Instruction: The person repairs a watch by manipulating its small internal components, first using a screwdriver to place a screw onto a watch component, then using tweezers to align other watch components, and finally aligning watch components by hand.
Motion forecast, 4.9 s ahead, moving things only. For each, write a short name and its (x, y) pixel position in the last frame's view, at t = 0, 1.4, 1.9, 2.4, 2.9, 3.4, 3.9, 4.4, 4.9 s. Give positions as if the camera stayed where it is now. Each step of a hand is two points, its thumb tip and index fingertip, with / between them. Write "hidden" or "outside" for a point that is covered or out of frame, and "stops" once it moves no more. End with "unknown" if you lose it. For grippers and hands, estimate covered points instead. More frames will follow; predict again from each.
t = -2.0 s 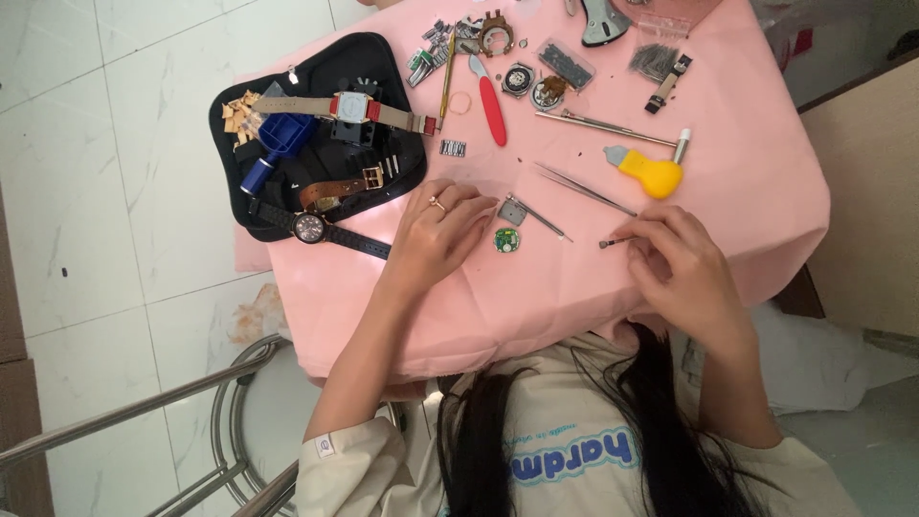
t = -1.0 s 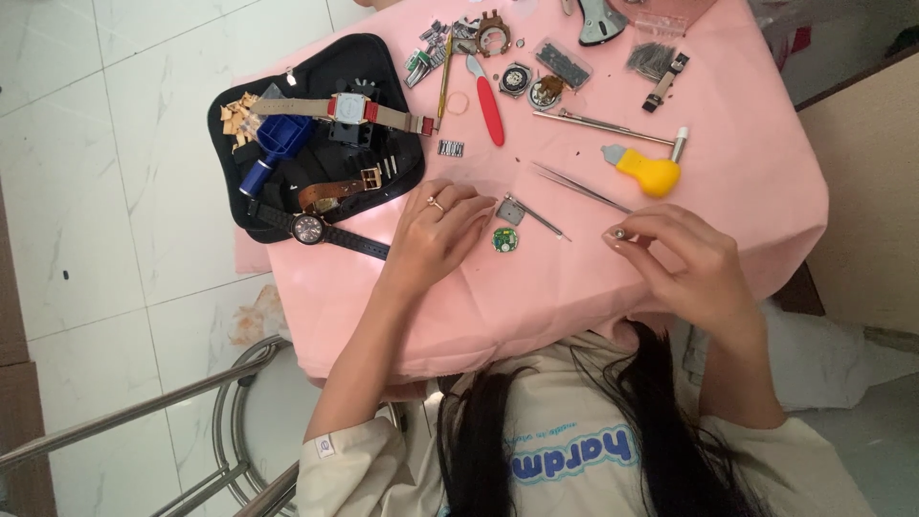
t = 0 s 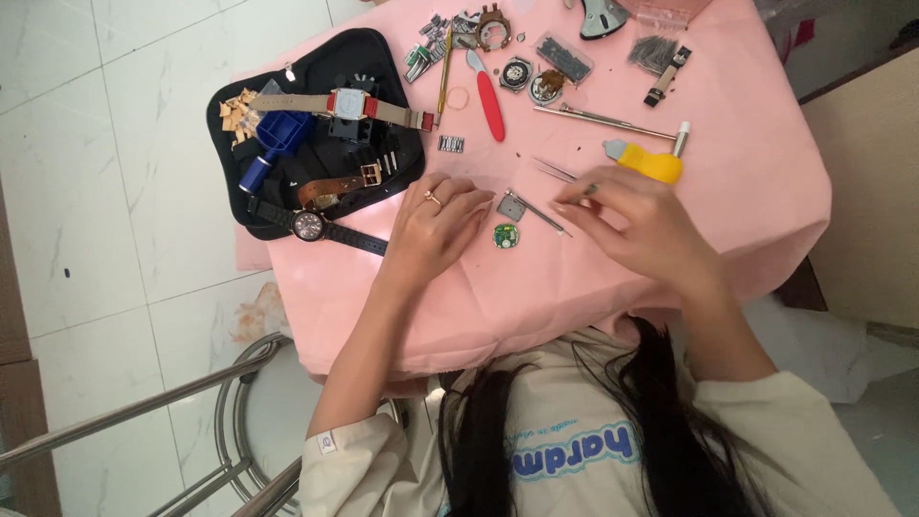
small metal precision screwdriver: (587, 195) (509, 210) (509, 210) (510, 210) (504, 215) stops
left hand: (486, 209)/(490, 195) (483, 217)/(492, 180) (483, 217)/(493, 181) (487, 217)/(496, 183) (473, 202)/(492, 176) (474, 214)/(509, 206) (470, 206)/(505, 204) stops
right hand: (564, 207)/(557, 197) (498, 216)/(500, 215) (500, 216)/(500, 213) (500, 215)/(502, 215) (494, 216)/(500, 216) (491, 215)/(507, 220) (497, 213)/(498, 212) (493, 217)/(495, 214) (491, 221)/(492, 213)

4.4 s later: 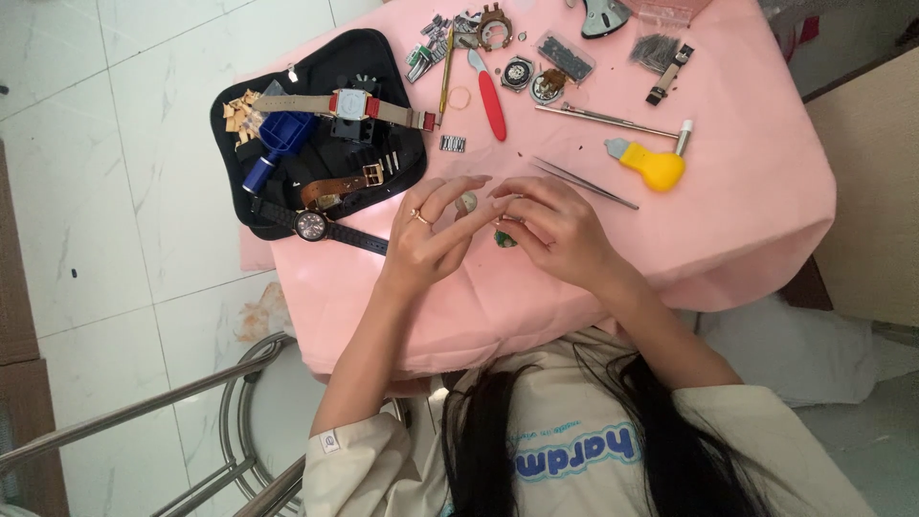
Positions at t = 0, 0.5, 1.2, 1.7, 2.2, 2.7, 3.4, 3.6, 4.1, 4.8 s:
left hand: (469, 204)/(504, 205) (468, 203)/(505, 205) (468, 203)/(503, 206) (469, 204)/(503, 205) (468, 203)/(502, 206) (466, 202)/(503, 204) (467, 203)/(503, 206) (465, 204)/(504, 207) (468, 202)/(505, 206) (479, 231)/(497, 206)

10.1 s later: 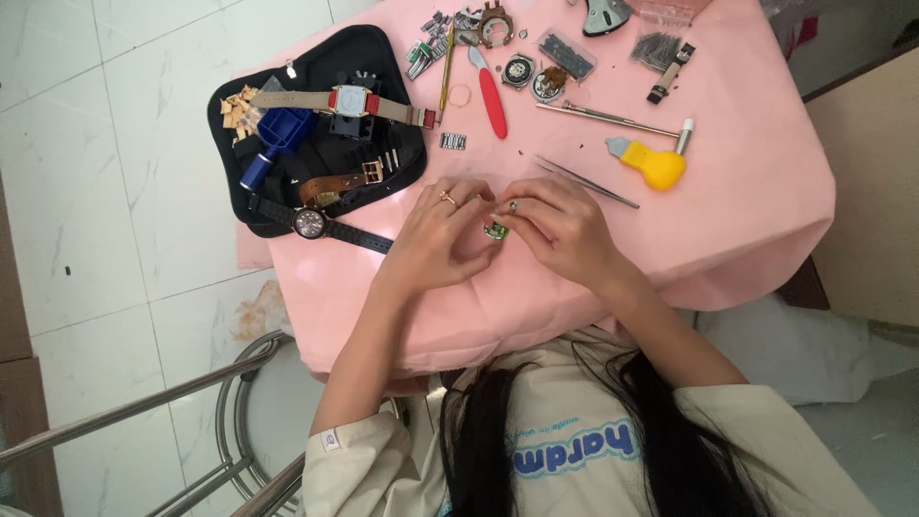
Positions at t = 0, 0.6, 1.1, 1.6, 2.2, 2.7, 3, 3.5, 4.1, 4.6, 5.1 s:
left hand: (494, 252)/(493, 214) (494, 250)/(493, 214) (493, 252)/(495, 213) (496, 246)/(482, 227) (488, 219)/(487, 215) stops

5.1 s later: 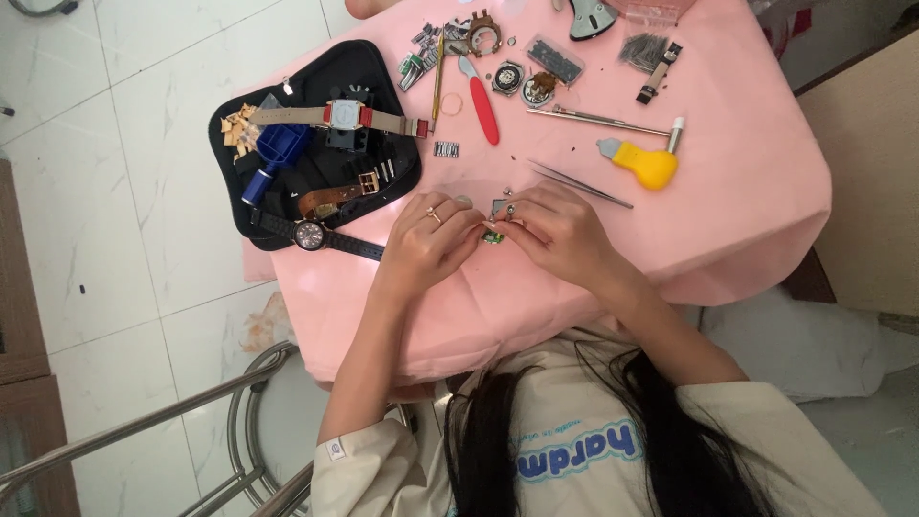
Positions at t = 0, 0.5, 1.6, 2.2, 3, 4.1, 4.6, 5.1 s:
small metal precision screwdriver: (507, 214) (508, 216) (508, 215) (509, 214) (515, 207) (544, 246) (527, 240) (527, 240)
metal tweezers: (582, 185) (582, 185) (582, 185) (582, 185) (582, 185) (582, 185) (582, 184) (578, 165)
right hand: (498, 221)/(503, 221) (498, 222)/(504, 222) (498, 222)/(508, 223) (500, 221)/(509, 221) (504, 216)/(511, 217) (531, 245)/(530, 233) (565, 191)/(575, 170) (584, 180)/(594, 167)

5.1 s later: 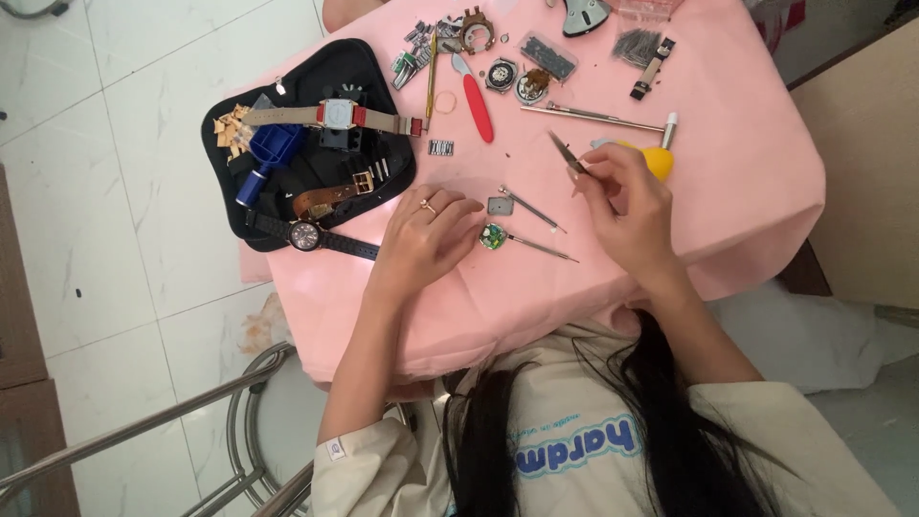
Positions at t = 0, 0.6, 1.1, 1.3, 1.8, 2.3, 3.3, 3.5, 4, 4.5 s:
metal tweezers: (570, 159) (549, 200) (542, 228) (546, 225) (552, 221) (537, 220) stops
left hand: (480, 221)/(481, 206) (478, 220)/(479, 207) (488, 244)/(484, 218) (487, 246)/(485, 221) (484, 250)/(480, 223) (484, 242)/(478, 220) (476, 233)/(481, 209) (473, 222)/(480, 204) stops
right hand: (577, 175)/(586, 161) (536, 209)/(544, 170) (517, 227)/(517, 224) stops

